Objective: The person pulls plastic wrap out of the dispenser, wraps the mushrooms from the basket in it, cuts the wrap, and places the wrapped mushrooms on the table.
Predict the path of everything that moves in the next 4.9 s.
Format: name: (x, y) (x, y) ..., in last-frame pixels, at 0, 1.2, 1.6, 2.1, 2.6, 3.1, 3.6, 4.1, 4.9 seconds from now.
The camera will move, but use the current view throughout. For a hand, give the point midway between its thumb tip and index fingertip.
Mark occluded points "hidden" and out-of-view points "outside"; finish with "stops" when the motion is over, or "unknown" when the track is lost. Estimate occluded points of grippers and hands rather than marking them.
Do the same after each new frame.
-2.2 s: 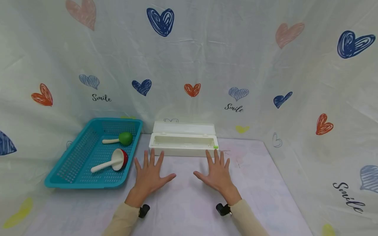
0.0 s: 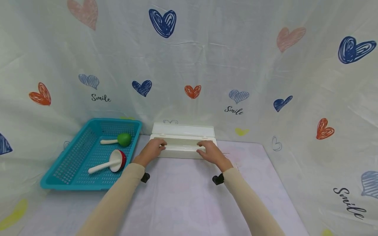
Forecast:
left hand: (163, 148) (159, 146) (159, 145) (160, 144) (160, 144) (158, 145) (156, 145) (156, 143) (157, 146)
right hand: (195, 149) (195, 149) (194, 149) (195, 149) (196, 146) (199, 147) (203, 146) (206, 143) (204, 148)

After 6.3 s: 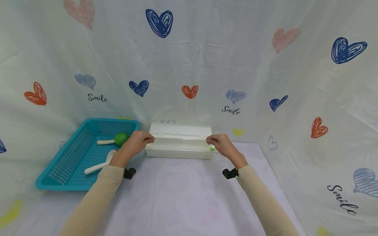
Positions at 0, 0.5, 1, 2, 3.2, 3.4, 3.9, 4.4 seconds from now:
clear plastic wrap sheet: (180, 140) (180, 139) (182, 140) (181, 168) (179, 177) (181, 177) (185, 177) (181, 177)
left hand: (150, 141) (150, 140) (149, 142) (148, 180) unknown
right hand: (205, 142) (206, 141) (210, 145) (209, 182) (206, 197) (205, 202) (206, 178) (197, 183)

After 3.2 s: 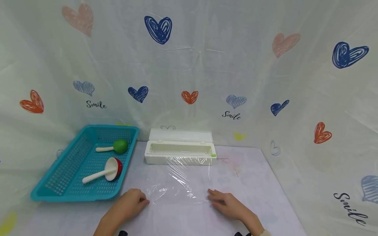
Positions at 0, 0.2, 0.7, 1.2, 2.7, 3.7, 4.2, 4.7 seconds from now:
right hand: (208, 205) (206, 210) (208, 185) (198, 190) (199, 192) stops

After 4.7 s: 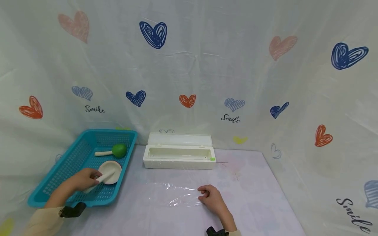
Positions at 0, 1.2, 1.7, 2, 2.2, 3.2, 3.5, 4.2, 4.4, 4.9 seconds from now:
red-capped toy mushroom: (107, 174) (143, 161) (172, 171) (178, 174) (182, 178) (182, 185) stops
left hand: (95, 182) (131, 170) (161, 177) (166, 179) (170, 182) (172, 189) stops
right hand: (197, 197) (197, 197) (197, 197) (197, 197) (197, 196) (206, 198) (212, 202) (211, 205) (210, 205) (214, 204)

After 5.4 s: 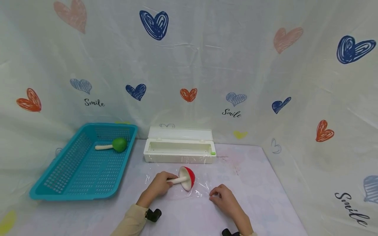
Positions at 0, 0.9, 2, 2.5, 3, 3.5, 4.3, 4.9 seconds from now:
clear plastic wrap sheet: (181, 185) (180, 183) (175, 182) (174, 181) (174, 180) (174, 181) (172, 178) (169, 179)
left hand: (173, 184) (173, 184) (173, 185) (172, 182) (171, 181) (171, 182) (167, 183) (154, 200)
right hand: (209, 200) (208, 187) (191, 174) (187, 173) (187, 173) (187, 173) (184, 173) (183, 173)

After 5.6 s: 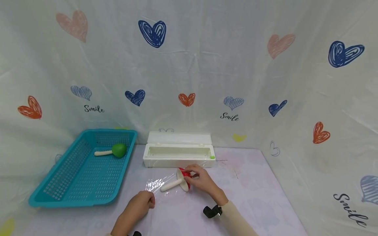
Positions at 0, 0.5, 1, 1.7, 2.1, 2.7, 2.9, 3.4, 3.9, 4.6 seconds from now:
red-capped toy mushroom: (180, 182) (180, 181) (179, 181) (180, 181) (180, 182) (181, 181) (180, 181) (181, 179) (182, 176) (182, 171)
clear plastic wrap sheet: (167, 183) (167, 183) (169, 180) (171, 181) (170, 181) (174, 178) (173, 178) (175, 178) (177, 175) (175, 173)
left hand: (151, 209) (151, 203) (154, 189) (153, 182) (151, 179) (165, 189) (165, 189) (165, 187) (166, 182) (166, 180)
right hand: (181, 177) (181, 176) (181, 177) (182, 177) (181, 177) (183, 176) (183, 176) (187, 174) (184, 177) (186, 169)

